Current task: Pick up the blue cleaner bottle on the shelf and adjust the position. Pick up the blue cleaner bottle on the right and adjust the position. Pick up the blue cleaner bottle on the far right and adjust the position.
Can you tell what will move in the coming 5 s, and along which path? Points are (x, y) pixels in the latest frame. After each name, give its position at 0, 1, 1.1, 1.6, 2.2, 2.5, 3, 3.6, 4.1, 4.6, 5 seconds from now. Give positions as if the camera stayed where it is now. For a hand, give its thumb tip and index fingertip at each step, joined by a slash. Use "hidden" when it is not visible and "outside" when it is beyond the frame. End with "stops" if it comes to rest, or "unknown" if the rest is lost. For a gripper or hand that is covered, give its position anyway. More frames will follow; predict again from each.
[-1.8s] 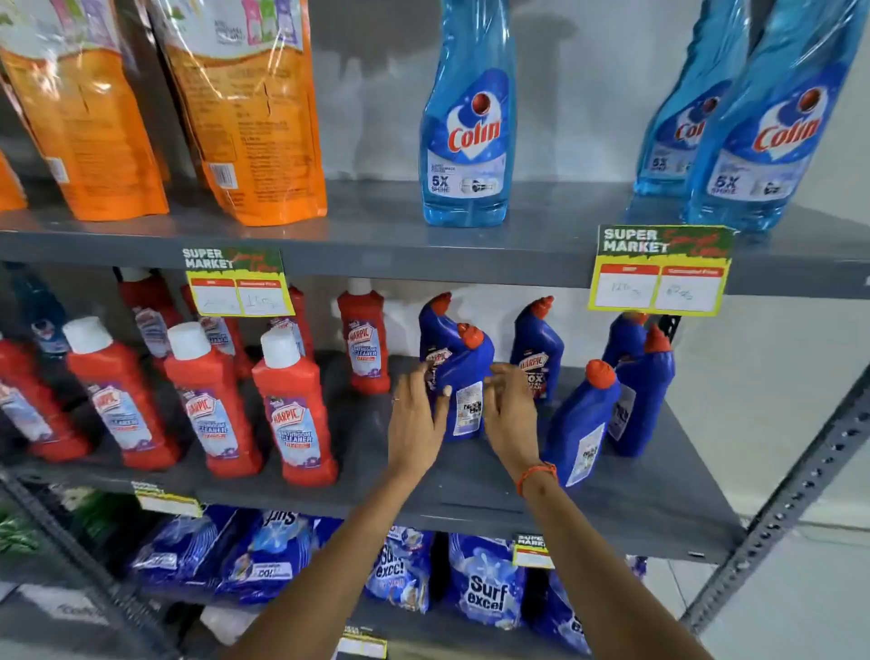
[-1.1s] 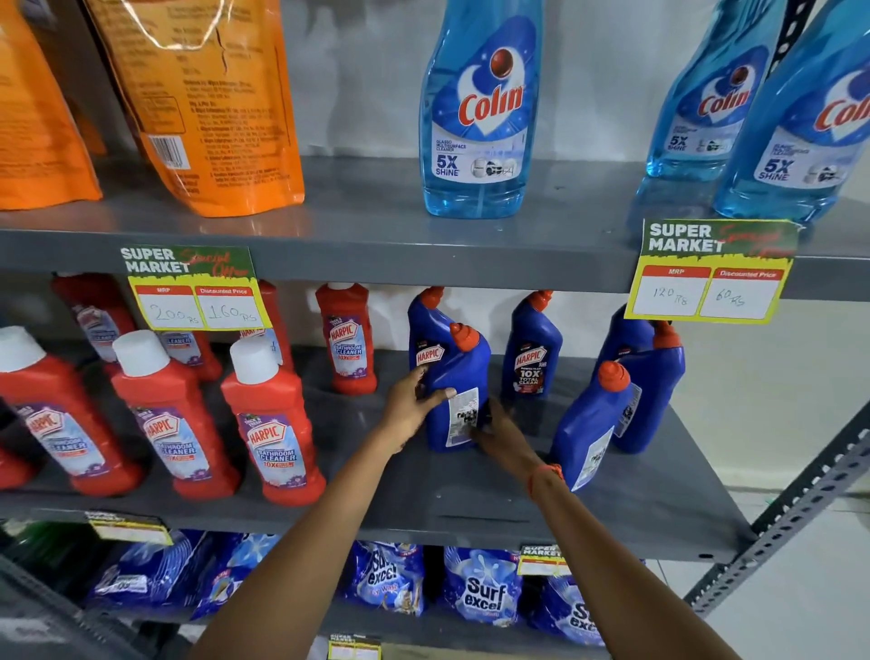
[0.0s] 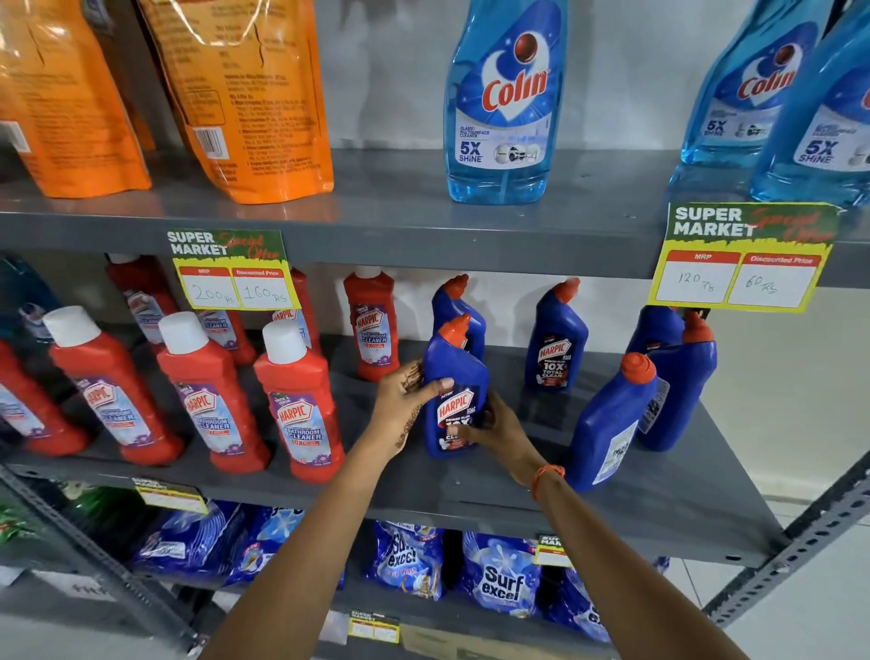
blue Harpic cleaner bottle: (609, 426) (609, 426) (609, 426) (609, 422) (579, 390) (547, 393) (541, 406) (549, 401) stops
blue Harpic cleaner bottle: (676, 384) (676, 384) (676, 384) (676, 384) (676, 384) (676, 384) (676, 384) (676, 384) (676, 384) (680, 393) (701, 393)
left hand: (450, 383)/(444, 362) (465, 388)/(429, 348) (488, 391)/(452, 346) (612, 438)/(586, 408) (604, 397)/(570, 371) (576, 395)/(553, 378) (558, 414)/(539, 389) (572, 417)/(529, 364) (677, 393)/(654, 345) (685, 397)/(671, 367) (716, 380)/(679, 376)
right hand: (451, 431)/(464, 394) (524, 386)/(527, 358) (559, 380)/(558, 353) (642, 433)/(646, 404) (581, 451)/(605, 428) (557, 465)/(579, 429) (556, 445)/(566, 411) (584, 434)/(592, 401) (656, 414)/(698, 399) (661, 432)/(674, 406) (648, 443)/(711, 399)

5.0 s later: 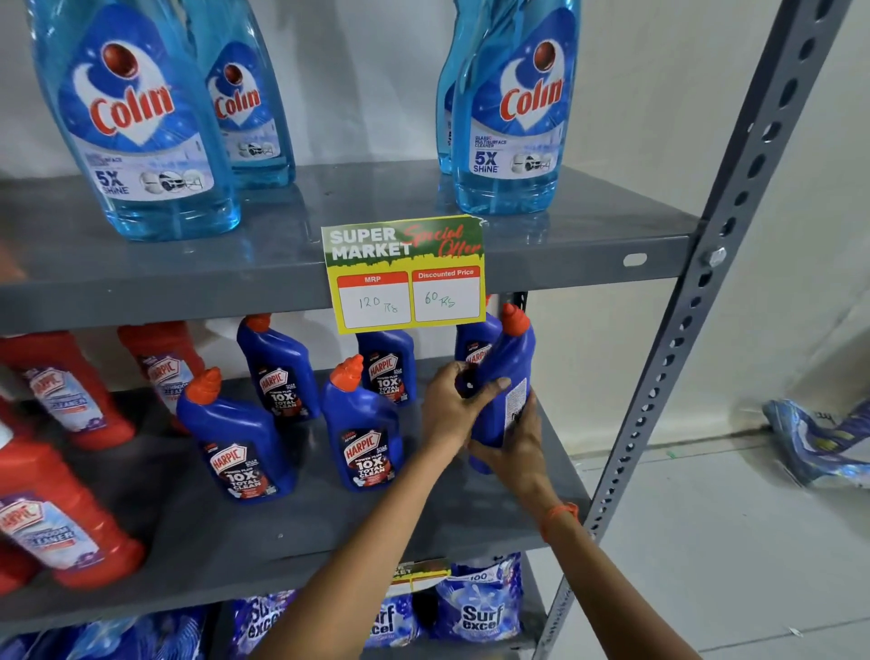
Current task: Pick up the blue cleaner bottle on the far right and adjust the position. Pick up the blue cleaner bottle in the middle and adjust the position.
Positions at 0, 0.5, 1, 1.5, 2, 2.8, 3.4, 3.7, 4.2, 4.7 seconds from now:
blue Harpic cleaner bottle: (362, 427) (362, 427) (362, 427) (362, 427) (362, 427) (362, 427) (368, 429) (395, 446) (404, 458) (425, 459)
blue Harpic cleaner bottle: (502, 389) (486, 405) (483, 398) (490, 408) (519, 446) (528, 447) stops
left hand: (503, 377)/(480, 377) (487, 400)/(476, 381) (475, 405)/(457, 389) (481, 437)/(473, 432) (505, 478)/(496, 465) (434, 444)/(413, 402) (356, 445)/(350, 436) (380, 467)/(370, 456) (387, 484)/(378, 466) (288, 433)/(254, 391)
right hand: (465, 448)/(519, 391) (503, 439)/(498, 397) (512, 410)/(500, 405) (523, 432)/(516, 422) (549, 475)/(544, 456) (491, 431)/(504, 393) (375, 425)/(379, 417) (403, 450)/(411, 436) (410, 473)/(422, 453) (315, 423)/(329, 386)

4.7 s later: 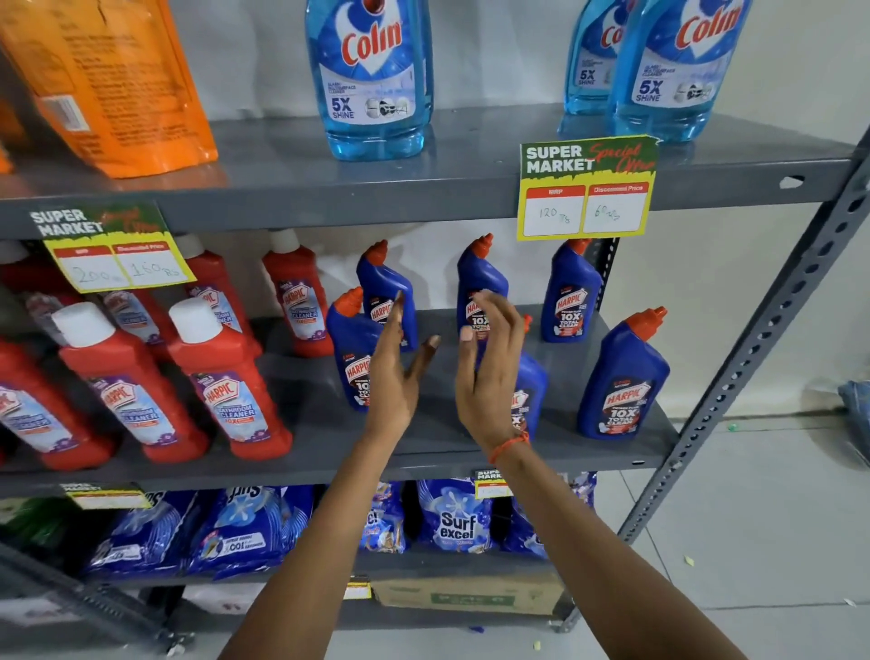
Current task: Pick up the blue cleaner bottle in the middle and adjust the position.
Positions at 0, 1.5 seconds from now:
blue Harpic cleaner bottle: (357, 354) (371, 389)
left hand: (429, 341)/(396, 306) (358, 397)/(355, 386)
right hand: (465, 328)/(474, 299) (386, 398)/(397, 381)

